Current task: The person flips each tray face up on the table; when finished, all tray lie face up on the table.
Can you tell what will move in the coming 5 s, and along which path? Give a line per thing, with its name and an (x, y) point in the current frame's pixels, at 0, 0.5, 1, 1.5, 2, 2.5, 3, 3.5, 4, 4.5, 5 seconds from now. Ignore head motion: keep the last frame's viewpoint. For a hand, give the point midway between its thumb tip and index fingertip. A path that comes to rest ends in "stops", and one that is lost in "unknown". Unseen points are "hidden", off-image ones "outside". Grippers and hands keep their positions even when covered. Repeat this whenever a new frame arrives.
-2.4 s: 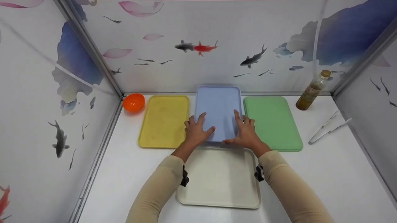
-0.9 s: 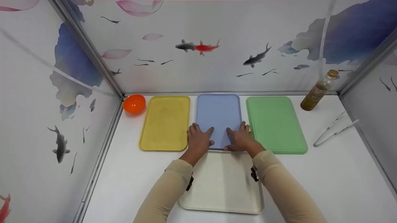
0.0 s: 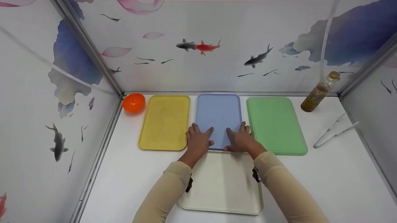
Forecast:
green tray: (277, 125) (277, 125) (277, 125) (277, 125) (274, 124) (272, 119) (268, 109) (264, 104) (263, 102) (266, 101) (268, 101)
left hand: (216, 135) (214, 134) (237, 128) (258, 133) (265, 138) (265, 132) (266, 120) (268, 113) (273, 113) stops
right hand: (228, 139) (229, 138) (245, 132) (284, 132) (293, 135) (289, 133) (282, 127) (276, 126) (269, 129) (271, 121) (275, 96)

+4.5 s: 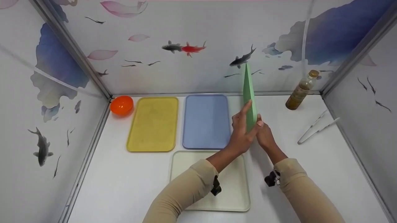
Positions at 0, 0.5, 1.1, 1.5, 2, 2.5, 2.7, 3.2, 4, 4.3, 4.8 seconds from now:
green tray: (249, 100) (251, 99) (252, 102) (255, 102) (257, 100) (255, 99) (253, 99) (252, 105) (255, 115) (255, 119) (256, 119)
left hand: (258, 111) (258, 109) (254, 120) (257, 125) (257, 125) (254, 125) (253, 125) (251, 129) (252, 130) (250, 134) (250, 137)
right hand: (256, 119) (258, 94) (260, 97) (267, 96) (280, 95) (275, 99) (269, 107) (267, 117) (271, 130) (271, 133) (270, 134)

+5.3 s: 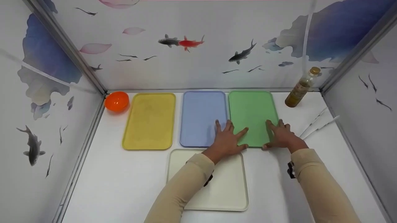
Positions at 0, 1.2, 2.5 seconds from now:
left hand: (250, 137) (235, 122) unknown

